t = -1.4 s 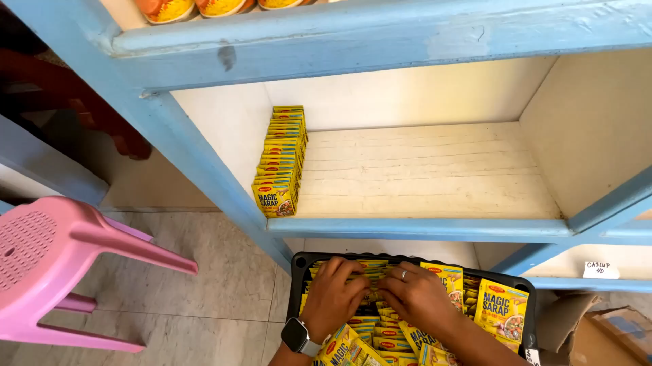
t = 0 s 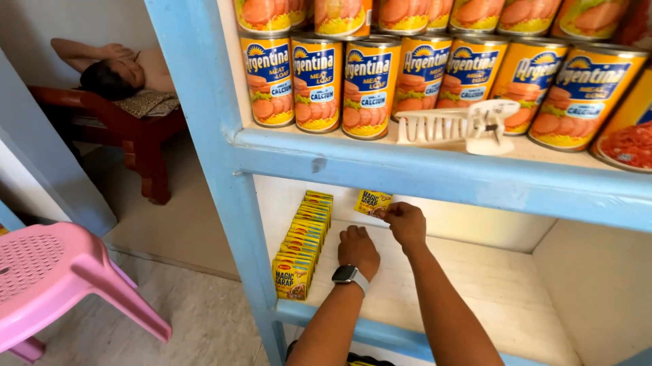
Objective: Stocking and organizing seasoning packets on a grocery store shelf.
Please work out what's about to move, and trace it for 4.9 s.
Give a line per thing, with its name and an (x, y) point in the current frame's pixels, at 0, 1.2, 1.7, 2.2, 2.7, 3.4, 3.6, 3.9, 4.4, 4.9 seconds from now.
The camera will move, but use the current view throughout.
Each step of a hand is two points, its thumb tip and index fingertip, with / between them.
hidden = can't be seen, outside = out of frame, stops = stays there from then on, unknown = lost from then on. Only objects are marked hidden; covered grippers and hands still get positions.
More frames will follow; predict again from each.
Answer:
yellow Magic Sarap seasoning packet: (373, 203) (344, 207) (344, 205) (349, 209) stops
yellow Magic Sarap seasoning packet: hidden hidden hidden hidden hidden hidden hidden hidden (383, 299) (358, 228)
left hand: (370, 248)/(362, 233) (362, 236)/(351, 217) (361, 231)/(351, 221) (373, 231)/(366, 223) (410, 324)/(410, 316) outside outside outside (376, 315)/(378, 304) (363, 260)/(359, 245)
right hand: (380, 212)/(385, 211) (359, 223)/(361, 215) (361, 222)/(361, 214) (382, 230)/(379, 222) (421, 325)/(419, 313) outside outside outside (395, 310)/(400, 307) (368, 238)/(373, 233)

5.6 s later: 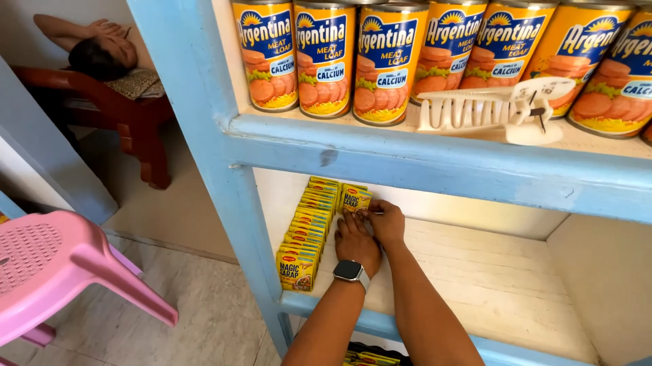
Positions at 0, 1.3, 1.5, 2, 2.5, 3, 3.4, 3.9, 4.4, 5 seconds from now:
yellow Magic Sarap seasoning packet: hidden hidden hidden hidden hidden (380, 356) (389, 347) (371, 245) (359, 214) (354, 199)
left hand: (371, 235)/(352, 211) (373, 236)/(356, 214) (372, 235)/(354, 213) (382, 267)/(357, 240) outside outside/(366, 365) (376, 343)/(374, 339) (372, 283)/(377, 265) (367, 248)/(361, 229) (362, 236)/(357, 212)
right hand: (364, 212)/(369, 207) (368, 208)/(371, 197) (369, 208)/(373, 199) (437, 306)/(430, 296) outside/(394, 364) outside/(392, 356) (396, 357)/(405, 348) (384, 252)/(387, 245) (368, 222)/(372, 218) (365, 211)/(370, 206)

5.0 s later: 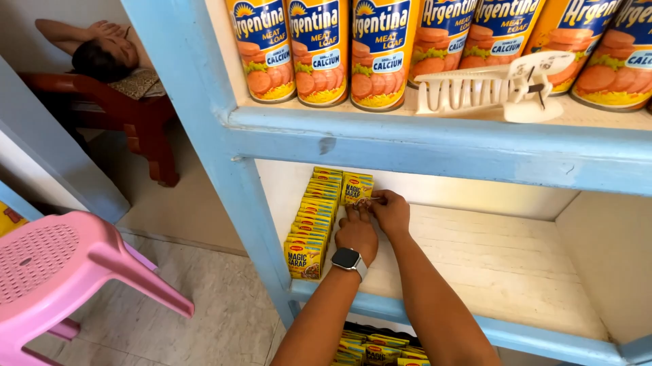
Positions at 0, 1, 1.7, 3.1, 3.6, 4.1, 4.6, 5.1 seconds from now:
left hand: (365, 226)/(359, 203) (367, 229)/(360, 205) (366, 228)/(359, 207) (368, 225)/(358, 205) (369, 225)/(357, 204) (384, 231)/(378, 222) (378, 356)/(377, 350) outside/(375, 363)
right hand: (368, 202)/(372, 196) (362, 205)/(373, 183) (361, 207)/(370, 188) (358, 207)/(373, 182) (359, 205)/(376, 182) (381, 263)/(384, 236) outside/(410, 358) outside/(398, 361)

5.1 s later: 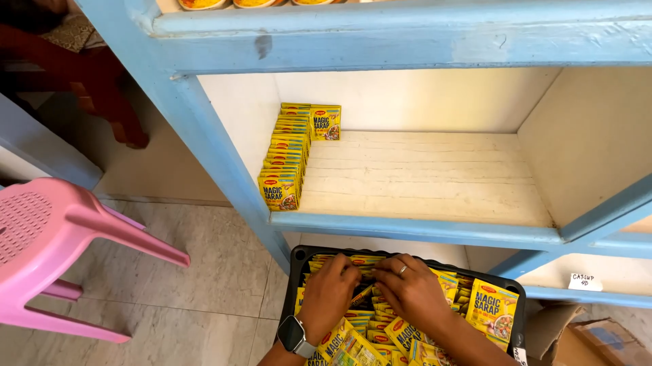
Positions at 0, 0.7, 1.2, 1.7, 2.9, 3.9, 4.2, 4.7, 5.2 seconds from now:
yellow Magic Sarap seasoning packet: hidden (371, 268) (376, 253) (348, 148) (329, 133) (323, 127) stops
left hand: (356, 283)/(355, 279) (356, 271)/(357, 268) (361, 247)/(363, 244) (359, 184)/(362, 175) (336, 156)/(332, 140) (338, 153)/(334, 136) stops
right hand: (379, 286)/(374, 274) (386, 279)/(384, 266) (387, 263)/(394, 256) (361, 152)/(367, 149) (347, 139)/(349, 133) (333, 142)/(343, 121) (338, 143)/(345, 122) (338, 148)/(348, 127) (339, 149)/(347, 129)

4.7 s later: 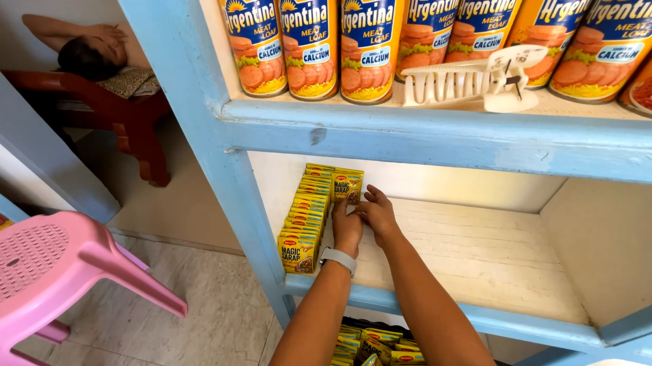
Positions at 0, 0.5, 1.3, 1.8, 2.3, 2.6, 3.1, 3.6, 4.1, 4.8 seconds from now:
yellow Magic Sarap seasoning packet: hidden hidden hidden hidden hidden hidden (401, 278) (354, 208) (347, 196) (345, 192)
left hand: (356, 213)/(352, 194) (358, 212)/(356, 194) (361, 211)/(354, 199) (411, 338)/(412, 331) (401, 352)/(398, 346) (398, 349)/(394, 348) (379, 275)/(379, 270) (368, 238)/(368, 221) (357, 220)/(355, 213) (355, 220)/(350, 204)
right hand: (359, 207)/(369, 186) (359, 207)/(368, 187) (375, 201)/(382, 183) (440, 342)/(430, 330) (426, 354)/(418, 339) (422, 354)/(418, 341) (423, 284)/(425, 277) (370, 215)/(370, 215) (359, 206)/(363, 202) (360, 207)/(362, 193)

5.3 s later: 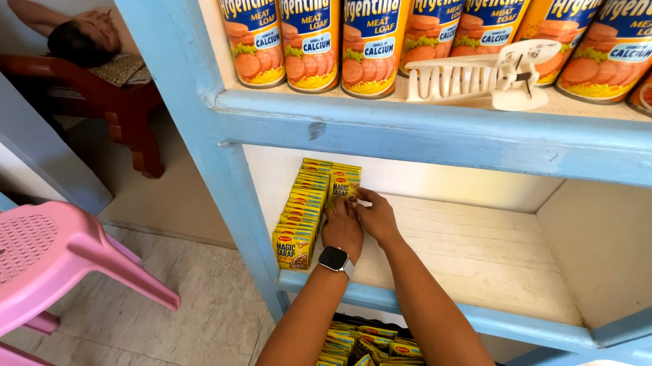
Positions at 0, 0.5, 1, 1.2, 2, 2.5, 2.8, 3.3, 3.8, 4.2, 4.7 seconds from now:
yellow Magic Sarap seasoning packet: hidden hidden hidden hidden hidden hidden hidden hidden (398, 358) (398, 335) (369, 183)
left hand: (353, 217)/(347, 203) (353, 218)/(346, 200) (355, 221)/(348, 203) (354, 222)/(347, 203) (353, 221)/(348, 204) (354, 218)/(348, 215) (363, 243)/(359, 244) outside/(383, 365) (373, 353)/(375, 346) (374, 321)/(371, 317) (373, 208)/(371, 193)
right hand: (355, 204)/(359, 189) (350, 204)/(355, 189) (348, 205)/(358, 184) (348, 204)/(357, 183) (347, 204)/(359, 185) (366, 214)/(375, 193) (421, 327)/(417, 305) outside/(410, 361) outside/(419, 343) (416, 348)/(421, 337) (383, 192)/(385, 190)

